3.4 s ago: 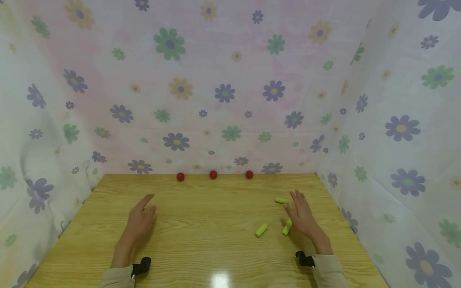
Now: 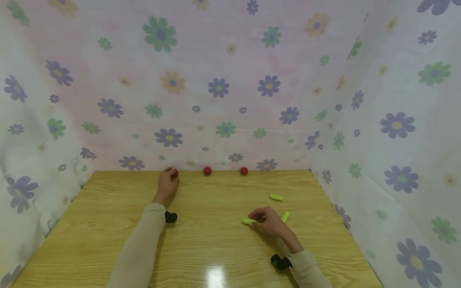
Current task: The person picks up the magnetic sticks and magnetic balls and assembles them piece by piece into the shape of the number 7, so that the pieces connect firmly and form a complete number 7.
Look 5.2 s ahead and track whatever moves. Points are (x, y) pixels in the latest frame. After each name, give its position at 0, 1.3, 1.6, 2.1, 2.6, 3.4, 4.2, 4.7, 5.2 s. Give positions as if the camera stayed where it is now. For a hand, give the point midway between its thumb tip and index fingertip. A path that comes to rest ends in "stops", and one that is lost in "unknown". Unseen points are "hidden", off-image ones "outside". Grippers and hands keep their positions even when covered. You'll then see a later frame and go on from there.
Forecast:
red magnetic ball: (174, 173) (175, 183) (179, 185) (187, 188) (190, 191) (196, 194) (202, 197) stops
short lime-green magnetic stick: (249, 222) (249, 214) (245, 211) (242, 209) (236, 209) (224, 202) (215, 199) stops
left hand: (180, 174) (179, 182) (182, 184) (191, 188) (194, 190) (199, 194) (206, 197) stops
right hand: (254, 222) (254, 214) (252, 212) (248, 209) (243, 208) (231, 203) (223, 198) stops

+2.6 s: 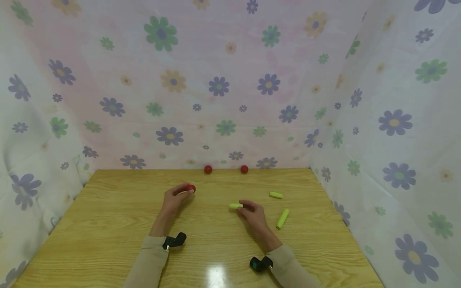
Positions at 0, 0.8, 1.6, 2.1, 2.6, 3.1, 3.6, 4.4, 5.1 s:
red magnetic ball: (191, 189) (197, 192) (203, 194) stops
short lime-green magnetic stick: (236, 206) (225, 200) (216, 196) stops
left hand: (194, 188) (200, 192) (206, 195) stops
right hand: (243, 206) (232, 200) (223, 196) (223, 196) (223, 196) (224, 196) (225, 197) (228, 202) (232, 206)

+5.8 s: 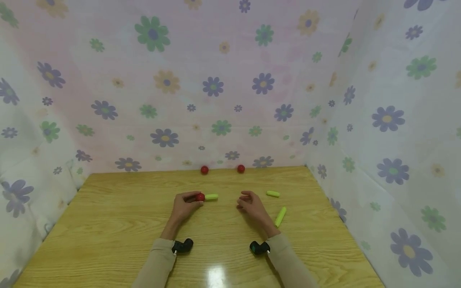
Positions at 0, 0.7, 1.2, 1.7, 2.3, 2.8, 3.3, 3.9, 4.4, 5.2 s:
right hand: (244, 197) (247, 182) (250, 172) (247, 170) stops

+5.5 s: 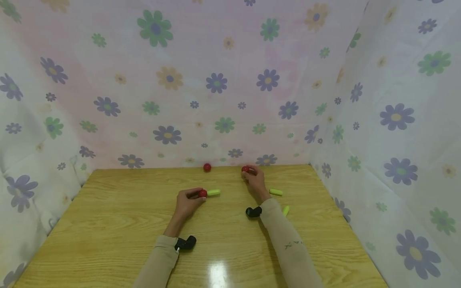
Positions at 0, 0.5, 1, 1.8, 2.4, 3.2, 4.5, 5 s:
red magnetic ball: (246, 170) (245, 171) (243, 175) (234, 185) (230, 189) (228, 190) (225, 191) (224, 192)
right hand: (248, 169) (247, 172) (246, 176) (238, 186) (234, 190) (231, 191) stops

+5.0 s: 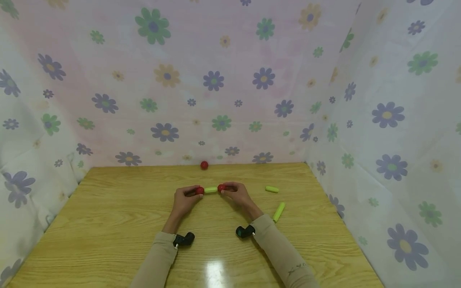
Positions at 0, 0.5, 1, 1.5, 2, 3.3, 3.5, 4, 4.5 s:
right hand: (226, 189) (227, 189) (229, 189) (230, 191) (232, 197) (264, 199) (273, 197) (287, 200) (287, 208)

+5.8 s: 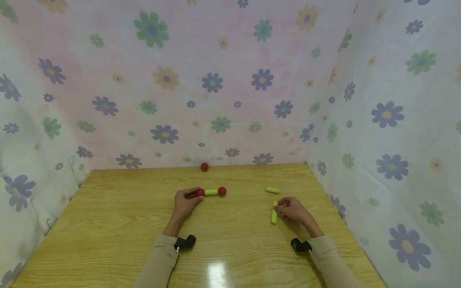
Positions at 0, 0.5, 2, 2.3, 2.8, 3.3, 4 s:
long lime-green magnetic stick: (274, 213) (274, 213) (275, 212) (274, 211) (271, 212) (259, 215) (238, 214)
right hand: (280, 208) (279, 207) (278, 208) (277, 209) (275, 209) (262, 212) (242, 209)

